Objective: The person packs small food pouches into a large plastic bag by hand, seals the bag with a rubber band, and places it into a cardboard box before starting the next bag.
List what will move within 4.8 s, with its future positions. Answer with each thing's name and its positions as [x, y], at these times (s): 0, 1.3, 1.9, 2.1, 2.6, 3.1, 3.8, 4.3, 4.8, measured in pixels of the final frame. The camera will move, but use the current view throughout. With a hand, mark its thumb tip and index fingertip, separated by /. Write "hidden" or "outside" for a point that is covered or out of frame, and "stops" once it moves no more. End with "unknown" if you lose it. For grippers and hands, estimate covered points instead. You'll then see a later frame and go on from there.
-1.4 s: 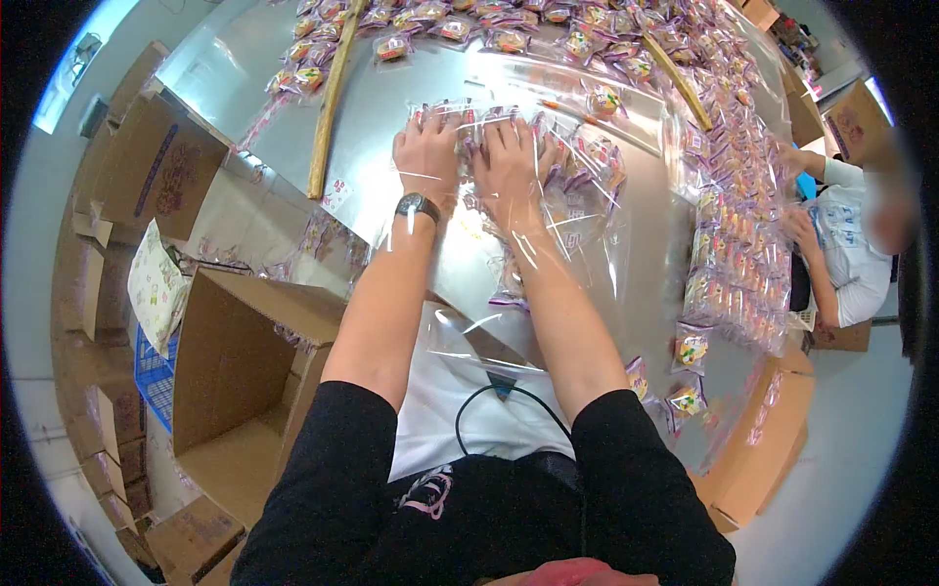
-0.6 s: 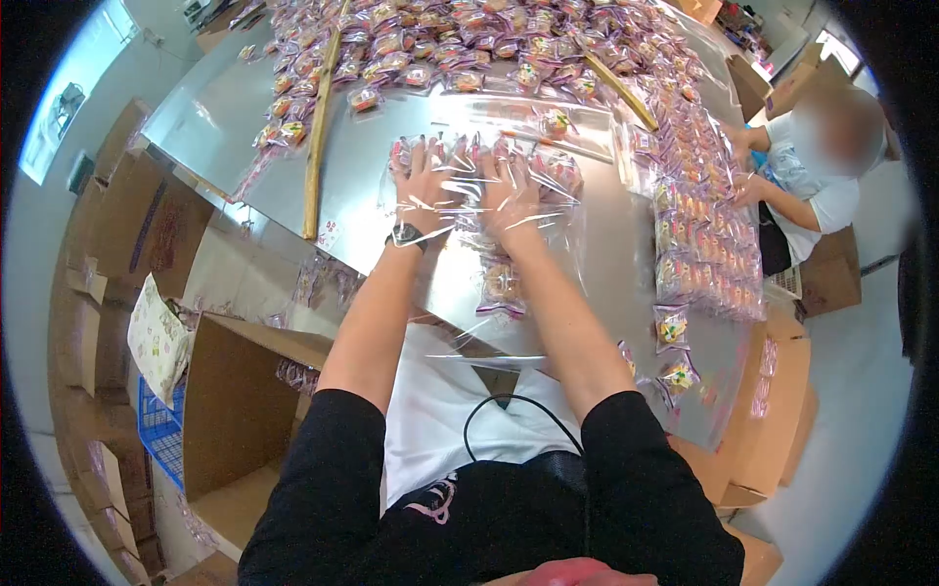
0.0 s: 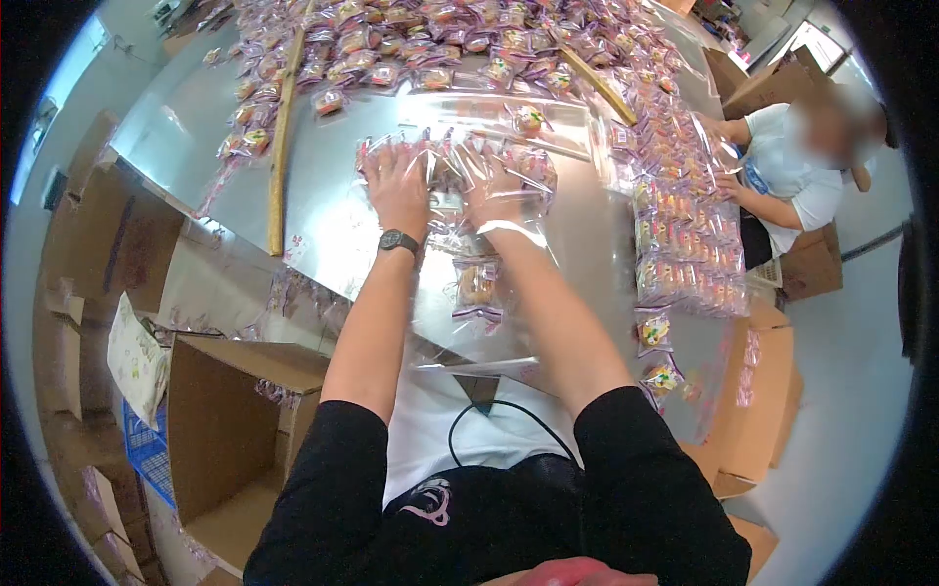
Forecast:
left hand: [422, 171]/[421, 145] [467, 172]/[464, 148] [470, 169]/[471, 140] [468, 161]/[470, 135] [472, 165]/[470, 133] [439, 161]/[441, 131] [423, 167]/[428, 145] [433, 165]/[428, 131] [510, 170]/[489, 158]
right hand: [470, 181]/[460, 150] [501, 176]/[496, 142] [484, 226]/[484, 198] stops

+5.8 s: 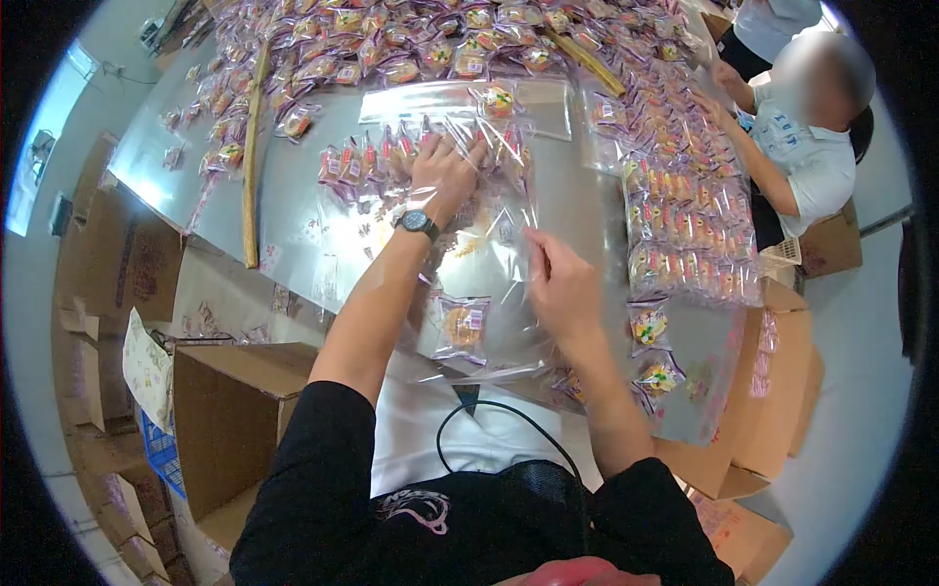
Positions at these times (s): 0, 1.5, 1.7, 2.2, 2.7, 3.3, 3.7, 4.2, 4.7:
row of purple snack pouches: [425, 155] [436, 152] [435, 153] [434, 154] [438, 157] stops
left hand: [472, 163]/[481, 145] [501, 179]/[515, 146] [501, 177]/[513, 144] [501, 210]/[517, 147] [523, 195]/[522, 159] [525, 171]/[519, 147] [511, 184]/[517, 156] [493, 172]/[508, 130] [495, 172]/[500, 131]
right hand: [533, 255]/[532, 231] [517, 279]/[512, 243] [514, 287]/[510, 250] [521, 279]/[516, 248] [528, 284]/[523, 251] [547, 287]/[543, 256] [553, 280]/[567, 241] [600, 545]/[627, 568] [515, 521]/[509, 511]

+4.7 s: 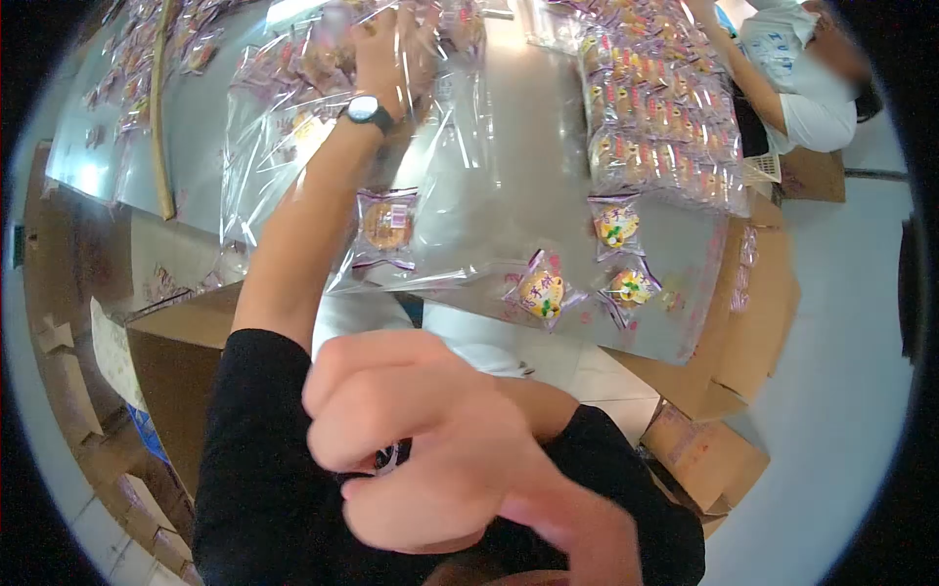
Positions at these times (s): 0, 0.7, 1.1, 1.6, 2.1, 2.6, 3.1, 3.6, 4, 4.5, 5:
large clear plastic bag: [359, 154] [361, 161] [357, 147] [364, 135] [364, 143] stops
row of purple snack pouches: [355, 47] [357, 56] [354, 42] [350, 39] [338, 47] [340, 43] [336, 42] [342, 38] stops
left hand: [420, 56]/[422, 10] [437, 34]/[425, 0] [440, 44]/outside [404, 53]/[406, 11] [387, 104]/[380, 55] [363, 97]/[338, 58] [312, 93]/[289, 85] [337, 90]/[298, 67] [334, 92]/[316, 83] [344, 94]/[320, 72] [349, 93]/[337, 86]
right hand: [384, 567]/[392, 535] [366, 412]/[354, 402] [412, 195]/[421, 143] [371, 120]/[394, 104] [402, 51]/[433, 11] [426, 56]/[440, 15] [403, 76]/[412, 41] [374, 90]/[373, 55] [376, 87]/[383, 75] [372, 85]/[379, 68] [369, 83]/[382, 79]

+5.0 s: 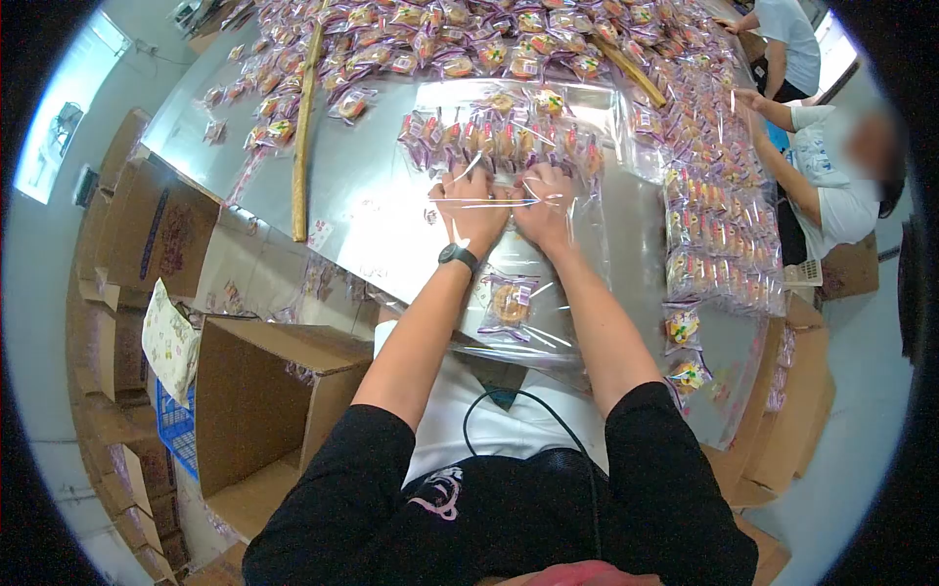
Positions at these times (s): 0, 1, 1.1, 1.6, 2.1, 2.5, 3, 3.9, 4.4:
large clear plastic bag: [502, 234] [501, 232] [501, 234] [497, 238] [496, 239] [497, 238] [497, 240] [499, 233] [478, 249]
purple-edged pastry pouch: [509, 303] [509, 303] [509, 303] [509, 303] [509, 303] [522, 309] [522, 336] [391, 376] [402, 363]
left hand: [495, 189]/[485, 180] [491, 212]/[484, 187] [488, 221]/[476, 195] [490, 233]/[474, 200] [491, 234]/[475, 199] [521, 285]/[516, 255] [527, 341]/[538, 295] [400, 377]/[389, 367] [406, 366]/[401, 354]
right hand: [513, 185]/[522, 184] [515, 216]/[525, 183] [508, 227]/[518, 196] [498, 236]/[519, 198] [507, 231]/[519, 202] [512, 236]/[521, 205] [511, 231]/[520, 204] [494, 236]/[499, 206] [550, 505]/[517, 448]

